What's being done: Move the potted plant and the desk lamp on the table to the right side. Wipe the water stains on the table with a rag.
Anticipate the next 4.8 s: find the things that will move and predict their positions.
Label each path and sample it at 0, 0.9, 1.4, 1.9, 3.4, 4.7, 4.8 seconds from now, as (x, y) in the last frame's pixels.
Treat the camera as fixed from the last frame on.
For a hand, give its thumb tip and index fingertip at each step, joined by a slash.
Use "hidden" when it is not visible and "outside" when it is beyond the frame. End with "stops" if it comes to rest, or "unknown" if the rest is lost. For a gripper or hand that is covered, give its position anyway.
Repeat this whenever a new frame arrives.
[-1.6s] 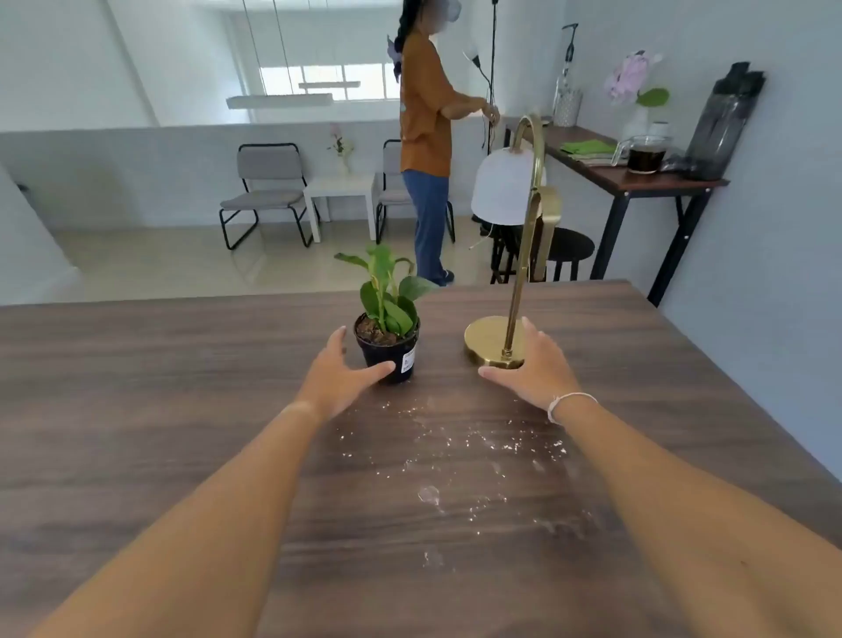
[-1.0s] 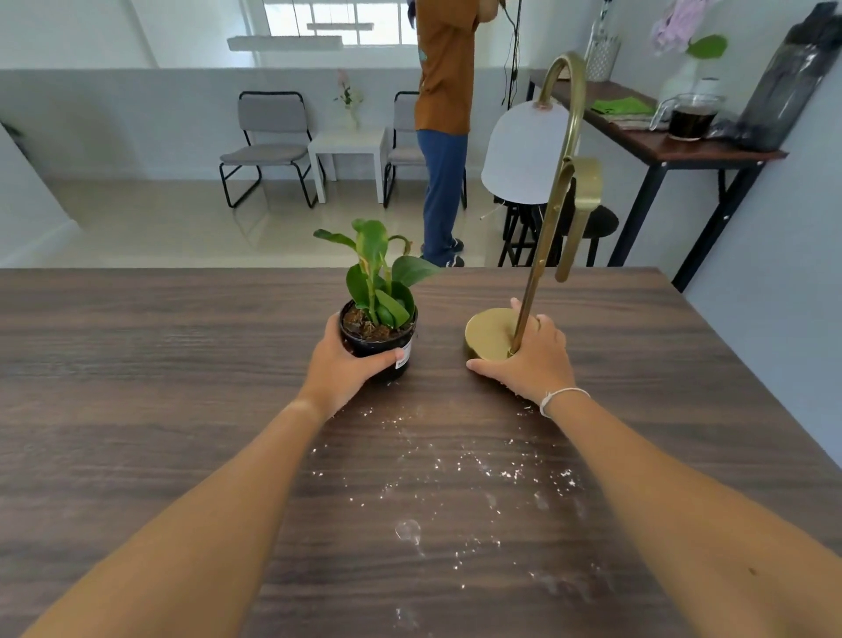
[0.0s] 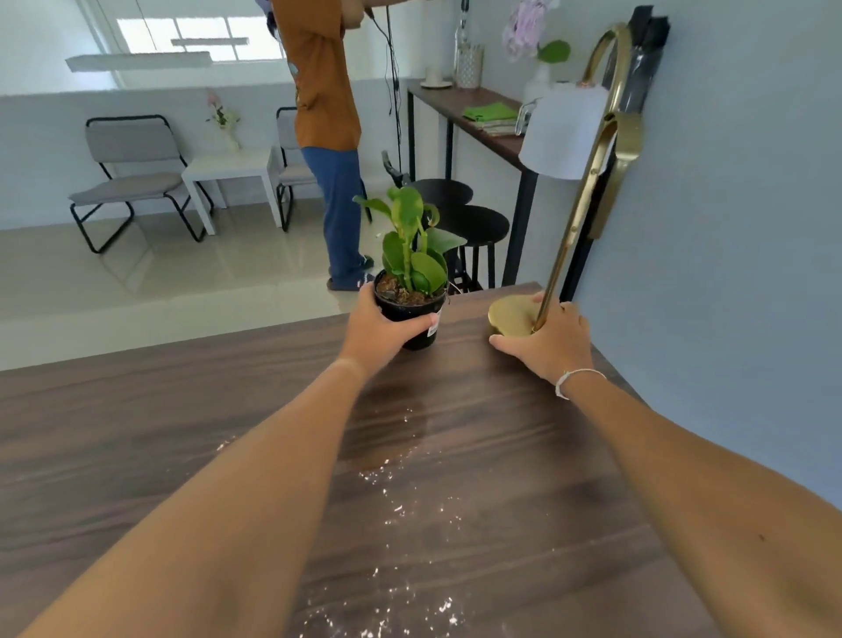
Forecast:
green plant in black pot: (410, 283) (437, 277) stops
gold desk lamp with white shade: (580, 208) (558, 206) (559, 223) stops
dark gray rag: hidden hidden outside outside (409, 403) (359, 494) (367, 399)
left hand: (436, 317)/(398, 281) (463, 312)/(414, 274) (440, 382)/(388, 334) outside/(489, 551) (294, 442)/(293, 414) outside/(0, 489) outside
right hand: (488, 336)/(533, 298) (486, 330)/(527, 288) (530, 399)/(565, 345) outside/(724, 579) (429, 390)/(450, 356) (173, 601)/(193, 507) (237, 434)/(258, 389)

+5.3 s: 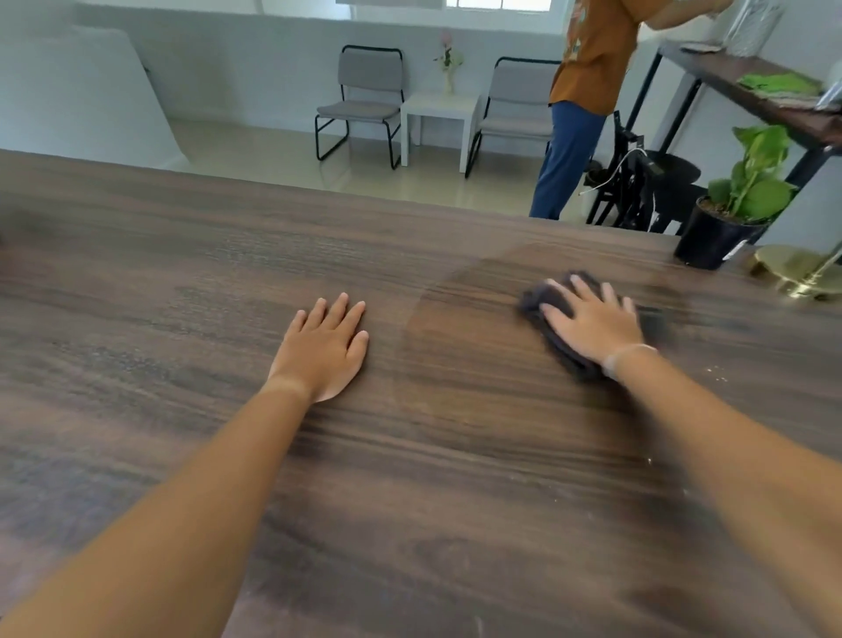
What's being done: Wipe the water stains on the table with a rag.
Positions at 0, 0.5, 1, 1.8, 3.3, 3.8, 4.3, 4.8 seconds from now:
dark gray rag: (589, 325) (579, 389) (541, 464) outside (744, 388) (698, 363) (681, 340) (612, 355)
left hand: (361, 331)/(359, 298) (366, 367)/(378, 328) (337, 380)/(355, 342) (568, 381)/(566, 342) (587, 349)/(574, 319) (575, 300)/(580, 276) (577, 294)/(581, 267) (571, 289)/(576, 265)
right hand: (542, 301)/(545, 279) (502, 361)/(521, 329) (451, 457)/(476, 409) outside (755, 356)/(749, 328) (687, 321)/(686, 295) (664, 292)/(666, 271) (613, 313)/(605, 286)

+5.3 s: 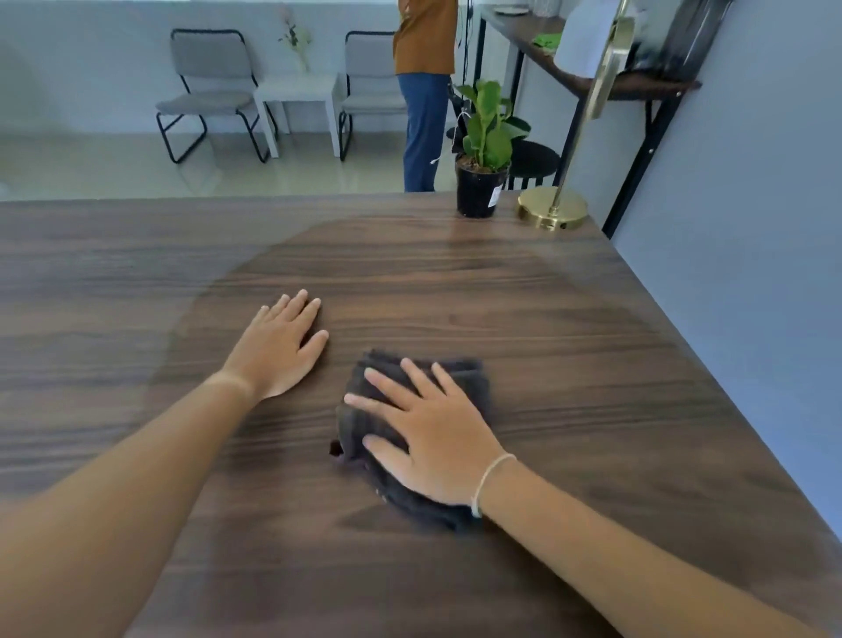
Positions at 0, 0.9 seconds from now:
dark gray rag: (414, 431) (567, 481)
left hand: (322, 330)/(315, 294) (347, 415)/(356, 361)
right hand: (369, 435)/(351, 392) (518, 449)/(523, 398)

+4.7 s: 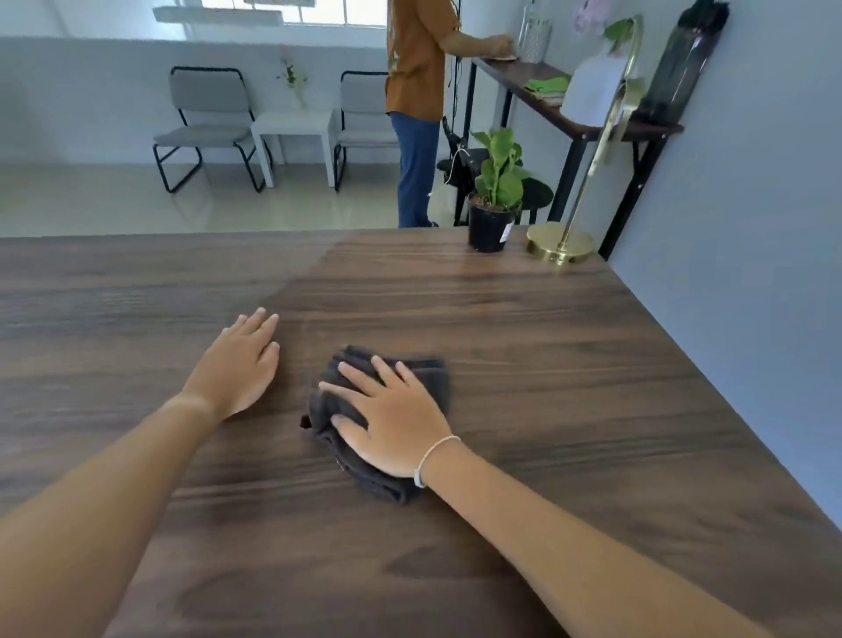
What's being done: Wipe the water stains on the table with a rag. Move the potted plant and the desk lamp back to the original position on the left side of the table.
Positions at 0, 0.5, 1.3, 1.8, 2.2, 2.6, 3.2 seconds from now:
dark gray rag: (378, 418) (530, 530) outside (674, 390) (584, 392) (673, 400) (813, 588)
left hand: (273, 340)/(273, 312) (373, 392)/(366, 355) (396, 443)/(395, 393) (460, 372)/(450, 336) (453, 353)/(441, 322) (451, 362)/(439, 331) (494, 365)/(490, 329)
right hand: (335, 411)/(321, 377) (479, 531)/(447, 470) (794, 547)/(790, 511) (651, 358)/(645, 332) (547, 382)/(522, 350) (634, 376)/(621, 343) (745, 532)/(722, 482)

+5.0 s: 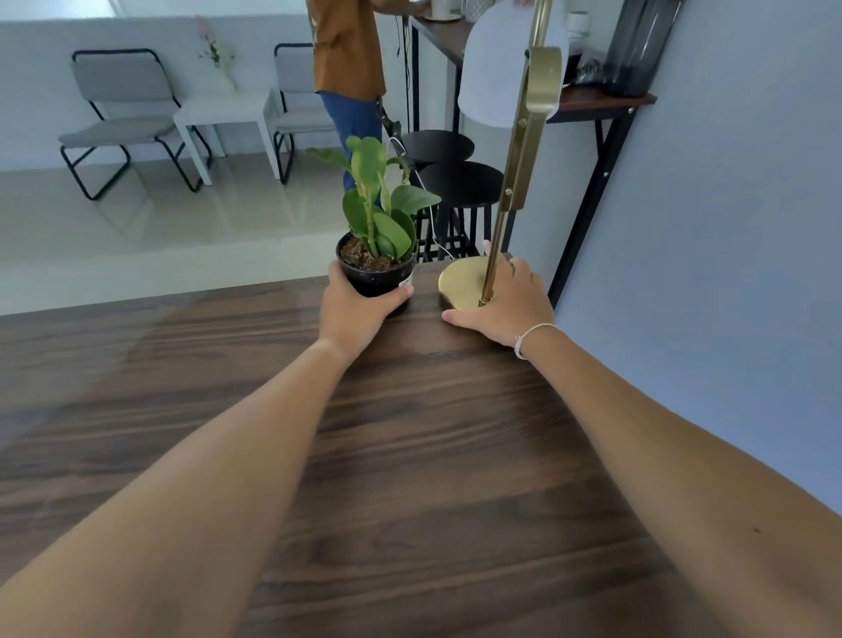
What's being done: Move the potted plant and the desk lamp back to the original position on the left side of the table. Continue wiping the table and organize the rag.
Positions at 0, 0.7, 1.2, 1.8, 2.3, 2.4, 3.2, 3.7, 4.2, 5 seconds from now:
green plant in black pot: (376, 243) (210, 307) (56, 394) (36, 413) (41, 418) stops
gold desk lamp with white shade: (514, 158) (445, 182) (268, 223) (222, 263) (167, 310) stops
dark gray rag: hidden hidden hidden hidden outside outside outside (485, 385) (405, 303) (356, 313)
left hand: (413, 285)/(360, 258) (267, 355)/(195, 315) (136, 443)/(56, 397) (113, 479)/(44, 427) (116, 632)/(120, 569) outside/(202, 581) (415, 598)/(403, 520) (265, 596)/(269, 499) (264, 582)/(273, 491) (264, 578)/(271, 488)
right hand: (440, 311)/(486, 241) (344, 368)/(359, 318) (220, 455)/(233, 389) (218, 470)/(240, 403) (271, 614)/(337, 483) outside/(411, 555) outside/(613, 578) (417, 381)/(438, 335) (349, 301)/(369, 274) (307, 316)/(313, 285)

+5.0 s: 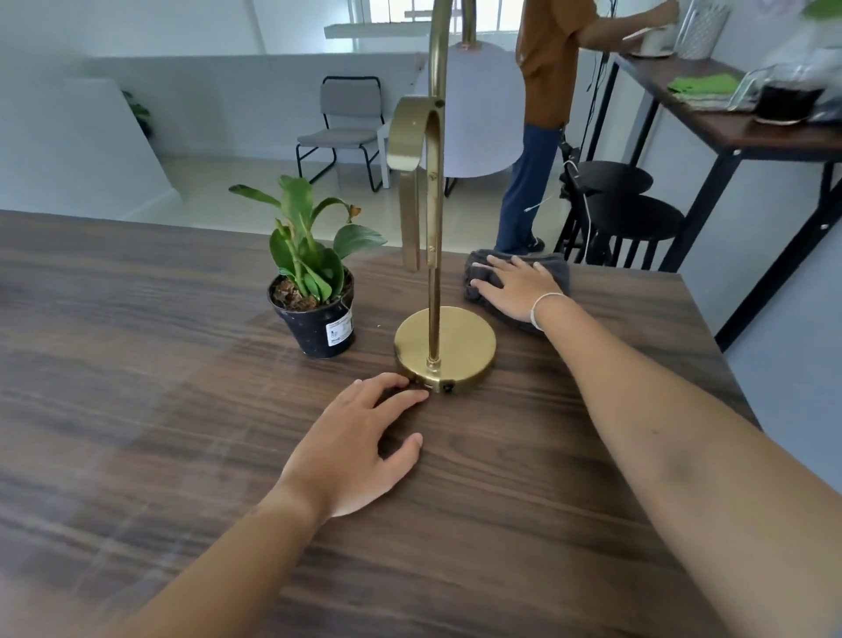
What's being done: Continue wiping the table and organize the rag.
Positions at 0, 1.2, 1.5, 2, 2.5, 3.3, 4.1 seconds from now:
dark gray rag: (517, 285) (717, 454) outside outside outside outside outside
left hand: (420, 434)/(431, 385) (418, 435)/(421, 393) (384, 496)/(400, 447) (337, 619)/(373, 562) outside outside outside
right hand: (474, 279)/(482, 259) (648, 406)/(672, 382) (610, 572)/(643, 514) outside outside unknown

